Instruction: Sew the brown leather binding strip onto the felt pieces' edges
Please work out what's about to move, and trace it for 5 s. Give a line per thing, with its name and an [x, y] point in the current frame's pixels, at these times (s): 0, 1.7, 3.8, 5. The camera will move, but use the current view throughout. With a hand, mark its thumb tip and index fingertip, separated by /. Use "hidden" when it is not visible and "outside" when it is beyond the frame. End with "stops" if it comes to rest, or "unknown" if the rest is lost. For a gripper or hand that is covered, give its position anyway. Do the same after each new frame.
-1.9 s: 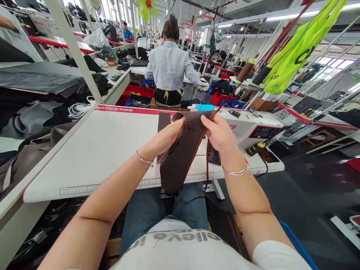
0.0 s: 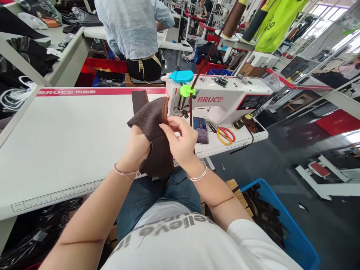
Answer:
brown felt piece with leather-bound edge: [153, 135] [144, 134] [271, 223] [257, 208]
left hand: [166, 125]/[162, 112] [152, 148]/[151, 135] [258, 178]/[261, 174] [211, 166]/[215, 170]
right hand: [162, 124]/[163, 120] [160, 141]/[163, 142] unknown

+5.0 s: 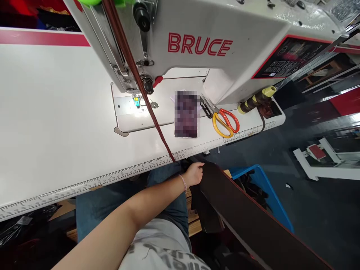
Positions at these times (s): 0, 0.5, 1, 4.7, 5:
brown felt piece with leather-bound edge: [253, 221] [271, 232] [261, 224] [206, 191] [203, 188]
left hand: [202, 160]/[206, 165] [214, 190]/[218, 189] [221, 169]/[218, 163] [212, 208]/[212, 204] [184, 218]/[188, 210]

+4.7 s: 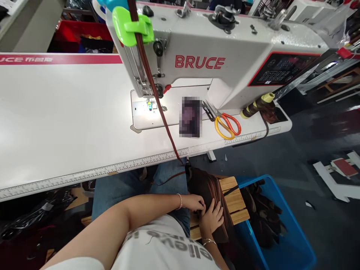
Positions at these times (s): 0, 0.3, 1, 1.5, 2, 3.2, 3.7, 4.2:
brown felt piece with leather-bound edge: [208, 194] [206, 191] [201, 197] [201, 197] [201, 197] [201, 197] hidden hidden
left hand: [212, 207]/[213, 204] [183, 207]/[187, 203] [62, 178]/[91, 169] [11, 174]/[41, 164] [52, 180]/[67, 164] unknown
right hand: [206, 205]/[213, 199] [207, 202]/[215, 196] [134, 155]/[131, 147] [134, 151]/[135, 142] [135, 151]/[135, 143] [135, 150]/[135, 142] [134, 148]/[134, 140] [132, 148]/[131, 140]

